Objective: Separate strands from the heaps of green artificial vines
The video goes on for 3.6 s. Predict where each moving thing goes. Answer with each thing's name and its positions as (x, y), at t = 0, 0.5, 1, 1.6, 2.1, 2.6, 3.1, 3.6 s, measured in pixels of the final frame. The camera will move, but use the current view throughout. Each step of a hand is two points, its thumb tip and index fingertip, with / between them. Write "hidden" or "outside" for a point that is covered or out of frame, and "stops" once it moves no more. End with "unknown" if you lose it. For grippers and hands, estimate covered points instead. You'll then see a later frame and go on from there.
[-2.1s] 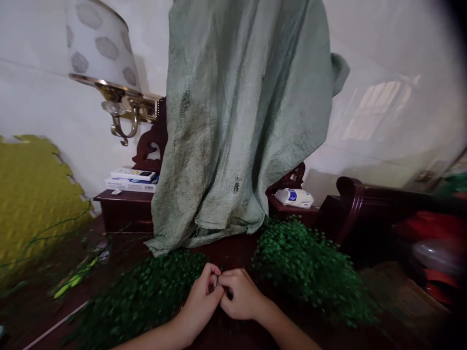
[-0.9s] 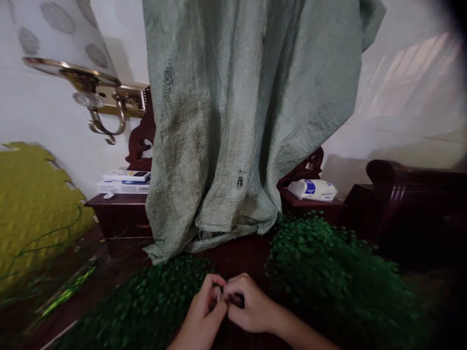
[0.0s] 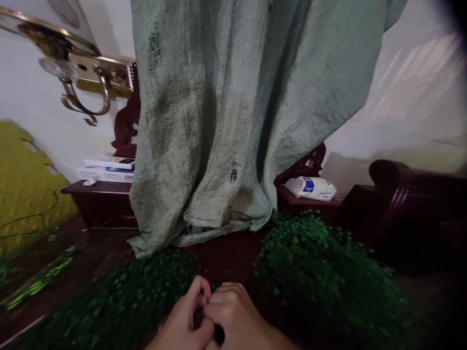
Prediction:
green artificial vine sprig: (207, 296) (208, 293) (210, 290) (205, 296) (204, 300) (207, 297) (216, 297) (218, 306)
left hand: (208, 323)/(209, 305) (211, 324)/(211, 311) (206, 293)/(207, 291) (205, 281)/(204, 287) (201, 282)/(202, 283) (200, 277)/(203, 286) (210, 285)/(208, 300) (213, 292)/(210, 285)
right hand: (208, 336)/(206, 331) (209, 339)/(207, 331) (223, 280)/(217, 281) (214, 295)/(207, 299) (215, 311)/(205, 311) (224, 299)/(209, 281) (223, 288)/(211, 286) (218, 284)/(214, 284)

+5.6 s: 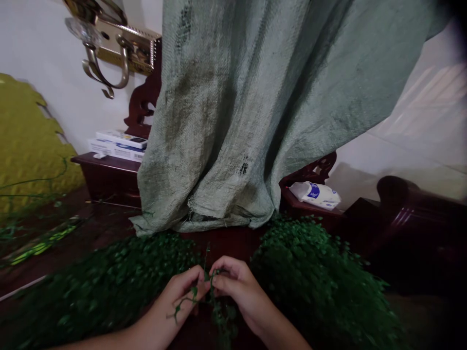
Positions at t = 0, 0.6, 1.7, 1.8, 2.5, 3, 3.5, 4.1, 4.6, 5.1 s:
green artificial vine sprig: (209, 300) (200, 307) (199, 313) (199, 313) (202, 312) (197, 313) (196, 311) (194, 312) (223, 303) (220, 303)
right hand: (210, 284)/(212, 277) (216, 294)/(211, 291) (216, 307)/(210, 304) (216, 305)/(210, 302) (212, 299)/(218, 310) (212, 301)/(218, 315) (212, 300)/(216, 313) (213, 299)/(216, 311) (229, 275)/(223, 282) (216, 273)/(210, 266)

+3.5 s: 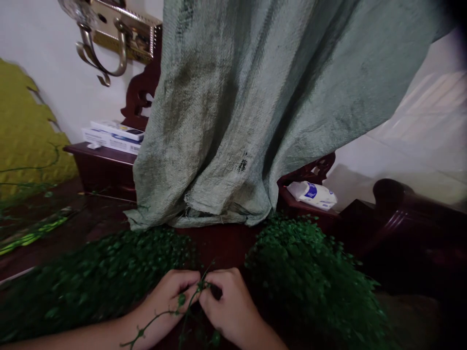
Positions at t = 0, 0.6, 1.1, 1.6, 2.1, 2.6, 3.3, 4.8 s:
green artificial vine sprig: (189, 306) (187, 306) (216, 299) (214, 299) (213, 298) (206, 300) (207, 303) (197, 307)
left hand: (206, 286)/(186, 303) (203, 288)/(183, 302) (204, 282)/(191, 298) (205, 278)/(204, 292) (204, 276)/(201, 293) (204, 278)/(208, 283) (207, 278)/(197, 290) (211, 296)/(205, 327)
right hand: (206, 295)/(209, 308) (206, 294)/(209, 306) (223, 271)/(217, 277) (211, 268)/(205, 261) (215, 267)/(210, 242) (207, 275)/(201, 273) (207, 279)/(202, 282) (202, 326)/(196, 311)

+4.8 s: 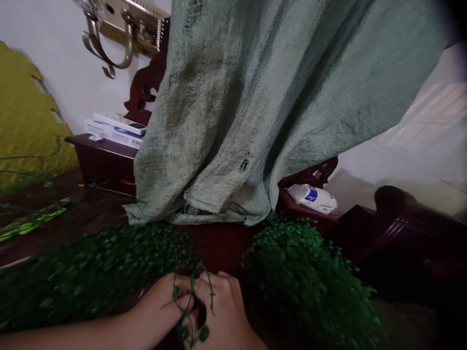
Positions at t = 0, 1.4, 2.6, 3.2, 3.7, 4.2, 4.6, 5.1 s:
green artificial vine sprig: (191, 305) (194, 295) (179, 310) (183, 295) (183, 294) stops
left hand: (206, 295)/(199, 325) (197, 271)/(204, 270) (194, 293)/(204, 287) (187, 279)/(191, 259) (195, 270)/(194, 282) (198, 273)/(191, 289) (202, 277)/(191, 291) (199, 278)/(200, 286)
right hand: (195, 324)/(190, 309) (211, 270)/(206, 257) (196, 294)/(184, 287) (203, 283)/(195, 286) (204, 280)/(197, 286) (204, 280)/(199, 283) (202, 282)/(190, 274) (207, 280)/(192, 277)

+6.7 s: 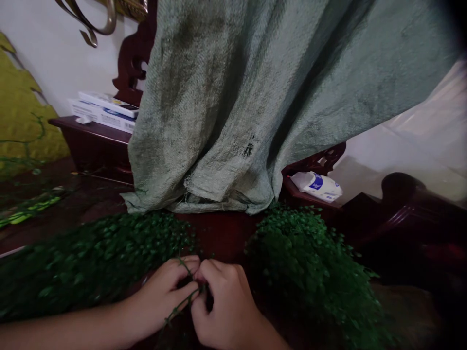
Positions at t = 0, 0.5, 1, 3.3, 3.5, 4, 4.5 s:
green artificial vine sprig: (187, 295) (186, 305) (186, 306) (191, 295) (212, 294) (222, 286) (228, 299)
left hand: (202, 282)/(198, 294) (198, 291)/(206, 300) (201, 287)/(209, 306) (201, 281)/(205, 292) (201, 284)/(203, 297) (204, 336)/(212, 330) outside/(233, 345)
right hand: (205, 299)/(198, 290) (204, 309)/(195, 297) (205, 312)/(198, 305) (214, 281)/(205, 279) (229, 256)/(224, 256) (226, 250)/(222, 253) (219, 250)/(218, 250)

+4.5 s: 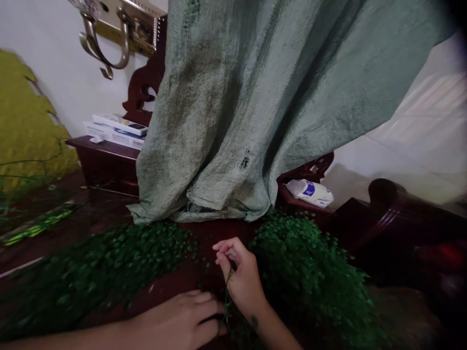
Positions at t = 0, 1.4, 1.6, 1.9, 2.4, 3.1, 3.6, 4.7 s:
green artificial vine sprig: (231, 301) (239, 272) (233, 282) (231, 282) (223, 281) (230, 278) (229, 292) (244, 304)
left hand: outside/(236, 343) (213, 249)/(219, 237) (203, 251)/(206, 248) (188, 255)/(191, 256) (159, 256)/(160, 262) (195, 251)/(204, 233) (203, 272)/(205, 274) (208, 281)/(215, 281)
right hand: (220, 256)/(220, 256) (245, 236)/(238, 241) (239, 238)/(234, 242) (238, 239)/(233, 242) (231, 243)/(228, 245) (232, 241)/(232, 240) (208, 279)/(210, 269) (220, 283)/(220, 268)

